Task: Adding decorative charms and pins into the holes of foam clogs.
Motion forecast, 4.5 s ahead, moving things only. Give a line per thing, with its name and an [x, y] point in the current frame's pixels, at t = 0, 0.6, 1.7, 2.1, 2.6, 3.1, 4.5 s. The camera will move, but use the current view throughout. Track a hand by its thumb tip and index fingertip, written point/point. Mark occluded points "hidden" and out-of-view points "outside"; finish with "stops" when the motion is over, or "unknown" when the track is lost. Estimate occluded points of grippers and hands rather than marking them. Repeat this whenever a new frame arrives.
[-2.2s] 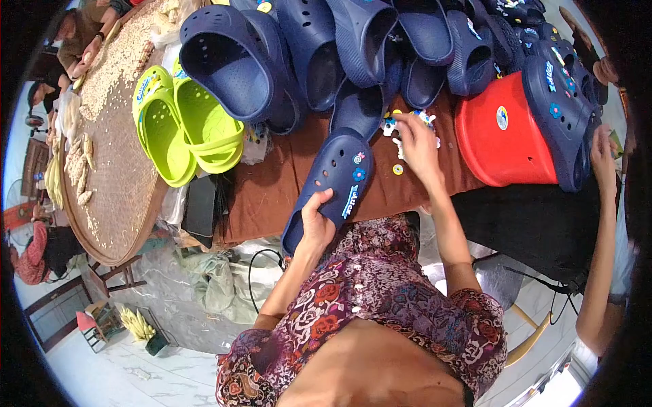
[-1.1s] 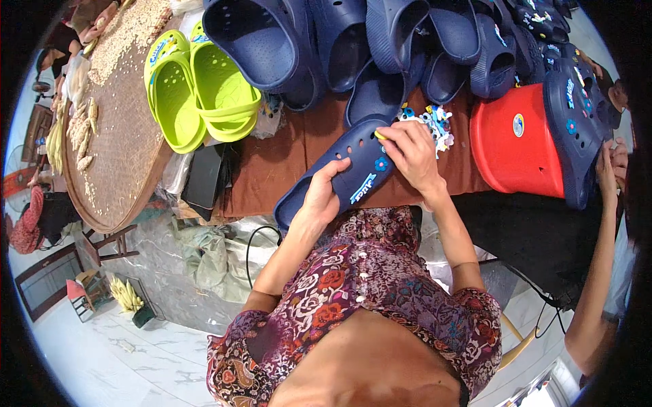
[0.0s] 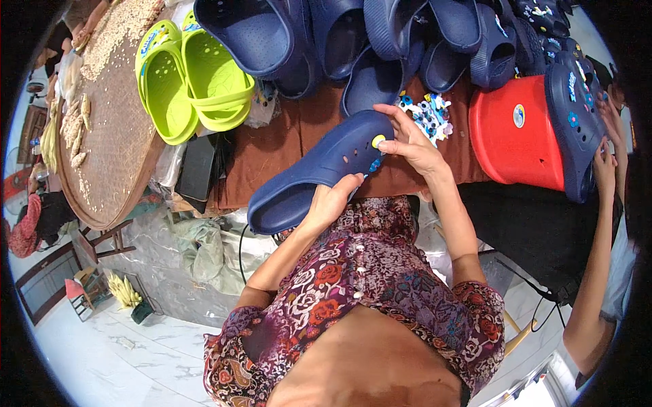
navy clog with Alice lettering and flower charms: [326, 168] [334, 174] [332, 168] [325, 166] [327, 166] [322, 163] [333, 144]
round yellow charm: [378, 141] [372, 141] [370, 139] [366, 140] [373, 142] [362, 142] [370, 112]
round yellow charm: [409, 148] [409, 148] [409, 148] [409, 148] [409, 148] [409, 148] [398, 107]
left hand: [359, 177]/[360, 154] [343, 169]/[354, 155] [345, 166]/[353, 152] [328, 158]/[338, 153] [333, 160]/[339, 155] [317, 156]/[325, 155] [326, 129]/[340, 126]
right hand: [380, 147]/[374, 108] [373, 147]/[375, 116] [370, 141]/[375, 105] [362, 146]/[374, 110] [377, 150]/[378, 118] [361, 149]/[372, 117] [393, 117]/[397, 104]

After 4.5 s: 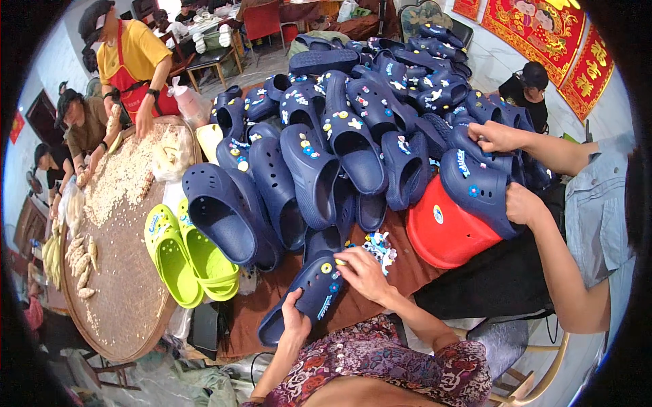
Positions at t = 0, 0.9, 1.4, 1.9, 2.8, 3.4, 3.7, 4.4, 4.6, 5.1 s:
navy clog with Alice lettering and flower charms: [306, 298] [301, 314] [298, 316] [301, 316] [297, 311] [302, 320] [302, 316] [307, 299] stops
round yellow charm: [326, 268] [322, 278] [322, 284] [326, 285] [329, 287] [320, 294] [318, 288] [313, 276] stops
round yellow charm: [339, 261] [329, 276] [329, 281] [332, 284] [334, 283] [331, 290] [328, 286] [325, 272] stops
blue and white Alice banner charm: hidden hidden hidden hidden hidden hidden hidden hidden [386, 269] [360, 268]
left hand: [297, 289]/[308, 284] [299, 293]/[315, 288] [301, 293]/[316, 286] [302, 292]/[319, 288] [311, 298]/[321, 293] [301, 304]/[314, 298] [301, 301]/[312, 296] [290, 290]/[301, 287] stops
right hand: [340, 268]/[340, 258] [325, 281]/[324, 273] [324, 290]/[325, 280] [327, 289]/[325, 281] [330, 290]/[320, 272] [320, 297]/[314, 289] [318, 295]/[313, 284] [384, 274]/[386, 266] [382, 271]/[387, 263] [369, 270]/[368, 266]

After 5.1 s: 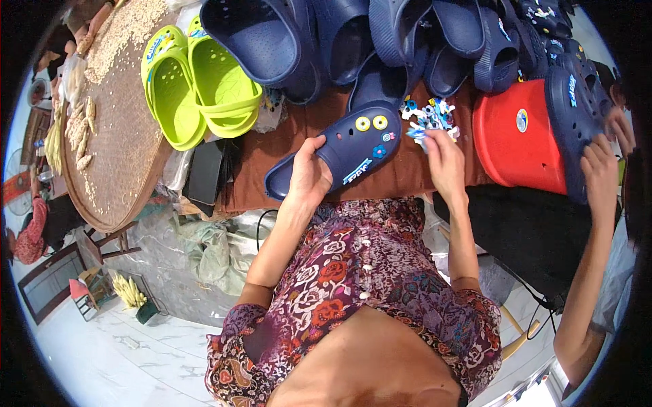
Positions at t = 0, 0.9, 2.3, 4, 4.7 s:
navy clog with Alice lettering and flower charms: [339, 151] [337, 152] [341, 148] outside outside
blue and white Alice banner charm: [418, 133] [341, 134] [343, 129] hidden hidden
navy foam clog: [344, 36] [344, 36] [344, 36] [344, 36] outside
navy clog with colorful charms: [397, 27] [397, 27] [397, 27] [397, 27] outside
left hand: [320, 136]/[341, 134] [344, 137]/[350, 138] [319, 131]/[336, 130] [340, 116]/[344, 101] [341, 27]/[353, 25]
right hand: [429, 139]/[427, 134] [355, 135]/[357, 133] [404, 141]/[405, 134] outside [390, 68]/[402, 52]

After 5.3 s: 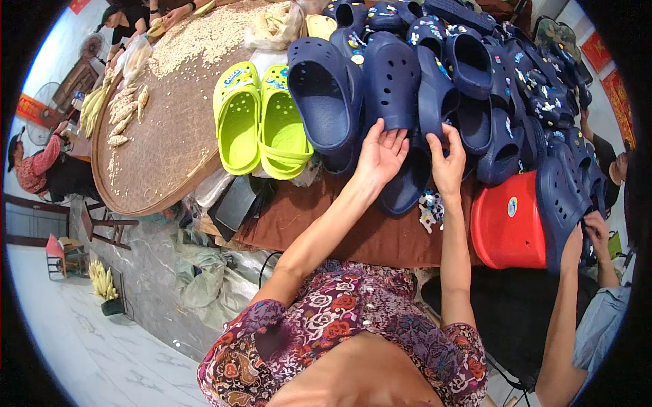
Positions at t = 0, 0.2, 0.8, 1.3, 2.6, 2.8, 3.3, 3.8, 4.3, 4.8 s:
navy foam clog: [391, 86] [387, 97] [402, 124] [379, 188] [362, 211] [363, 211] [352, 212] stops
navy clog with colorful charms: [436, 94] [433, 88] [427, 79] [411, 95] [394, 122] stops
large white long-eared puppy charm: hidden hidden hidden hidden [426, 215] [426, 216] [409, 222] [363, 221] stops
left hand: [379, 119]/[386, 121] [358, 134]/[367, 136] [354, 156]/[364, 158] [335, 200]/[342, 207] [329, 212]/[331, 215] [349, 211]/[351, 208] [350, 225]/[349, 221] [355, 229]/[354, 222] [358, 229]/[354, 224] [353, 227]/[352, 225]
right hand: [430, 135]/[435, 127] [422, 127]/[428, 119] [415, 142]/[418, 128] [409, 145]/[413, 132] [427, 225]/[432, 219] [425, 225]/[432, 217] [416, 226]/[415, 220] [370, 225]/[366, 224] [365, 225]/[364, 227] [367, 231]/[372, 218]

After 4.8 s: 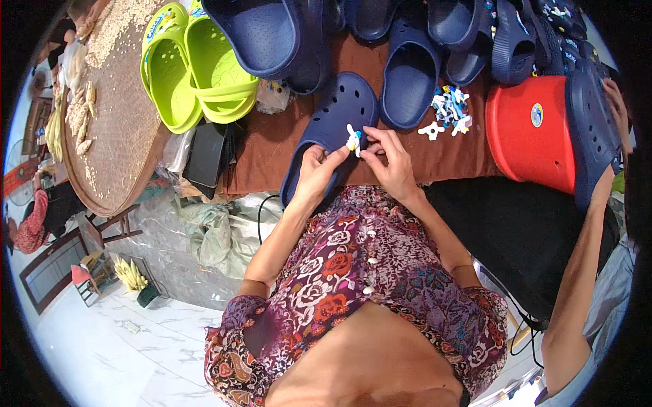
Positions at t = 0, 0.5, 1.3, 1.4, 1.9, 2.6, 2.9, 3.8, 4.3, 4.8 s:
large white long-eared puppy charm: [354, 139] [355, 140] [353, 141] [352, 142] [354, 142] [354, 152] [354, 157] [350, 153] [354, 156] [355, 156]
left hand: [345, 149]/[344, 145] [333, 136]/[329, 157] [334, 140]/[339, 148] [334, 136]/[341, 139] [334, 126]/[341, 119] [332, 150]/[346, 130] [335, 158]/[348, 136] [324, 138]/[335, 128] [317, 136]/[330, 121] [318, 138]/[330, 120]
right hand: [363, 151]/[367, 134] [352, 146]/[365, 140] [386, 140]/[388, 137] [418, 135]/[418, 131] [446, 128]/[448, 120] [374, 119]/[370, 113] [372, 122]/[369, 118] [425, 127]/[423, 121] [447, 123]/[452, 118] [409, 118]/[407, 112]

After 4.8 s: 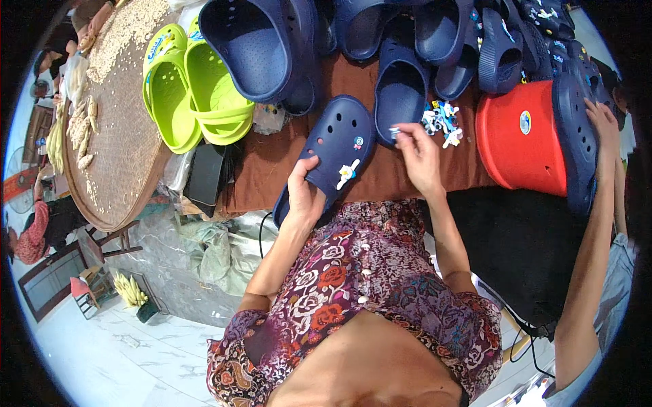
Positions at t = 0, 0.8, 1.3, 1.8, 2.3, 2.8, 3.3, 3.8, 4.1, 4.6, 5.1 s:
navy foam clog: [329, 158] [345, 157] [346, 153] [349, 153] [346, 154] [340, 159] stops
large white long-eared puppy charm: [347, 174] [366, 175] [360, 169] [359, 168] [359, 168] [360, 168] [360, 168] [363, 172] stops
small pink and blue round charm: [358, 143] [382, 147] [377, 140] [375, 139] [376, 140] [377, 140] [377, 140] [380, 143] stops
small white and blue character charm: [394, 131] [379, 125] [374, 119] [373, 118] [375, 118] [376, 120] [378, 122] [379, 124] [380, 126] [382, 122] [384, 121]
small pale blue character charm: hidden hidden hidden hidden [428, 119] [360, 107] [359, 110] [365, 113] [367, 114] stops
left hand: [312, 157]/[324, 140] [338, 156]/[350, 139] [317, 142]/[339, 138] [305, 166]/[317, 165] [307, 144]/[309, 136] [347, 137]/[337, 111] [353, 107]/[356, 99] [358, 110]/[360, 104] [362, 110]/[360, 101] [371, 116]/[361, 101] [357, 125]/[352, 111]
right hand: [399, 134]/[397, 129] [382, 125]/[390, 98] [389, 123]/[395, 106] [432, 132]/[435, 126] [434, 124]/[436, 119] [368, 111]/[368, 104] [363, 109]/[362, 95] [368, 113]/[368, 92] [370, 112]/[369, 92] [425, 111]/[423, 101] [433, 127]/[438, 122]

